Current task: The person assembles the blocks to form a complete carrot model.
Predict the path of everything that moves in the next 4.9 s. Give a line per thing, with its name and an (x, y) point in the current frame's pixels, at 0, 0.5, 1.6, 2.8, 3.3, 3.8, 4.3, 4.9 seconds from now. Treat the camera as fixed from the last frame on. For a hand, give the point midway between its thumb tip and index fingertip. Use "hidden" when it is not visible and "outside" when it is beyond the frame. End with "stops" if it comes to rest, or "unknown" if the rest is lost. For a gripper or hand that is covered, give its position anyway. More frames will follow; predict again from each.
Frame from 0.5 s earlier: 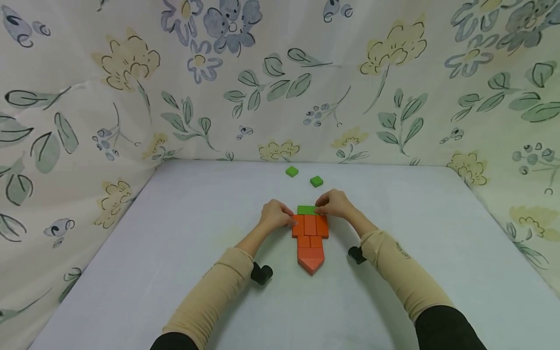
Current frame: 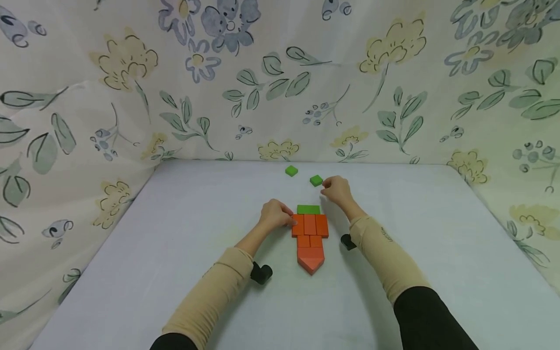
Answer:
small green square block: (316, 180) hidden (298, 199) stops
small green square block: (291, 170) (291, 170) (291, 170) (291, 170) (291, 170) (295, 176) (302, 187) (314, 192)

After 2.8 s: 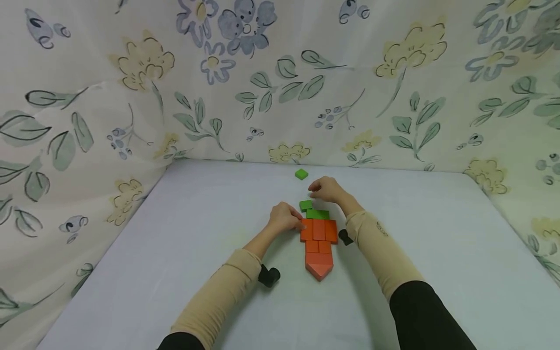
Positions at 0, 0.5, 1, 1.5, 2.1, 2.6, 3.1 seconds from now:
small green square block: (301, 174) (301, 174) (305, 179) (313, 191) (325, 197) (329, 205) (329, 206)
right hand: (309, 194) (305, 180) (308, 181) (315, 187) (323, 194) (328, 203) (328, 204)

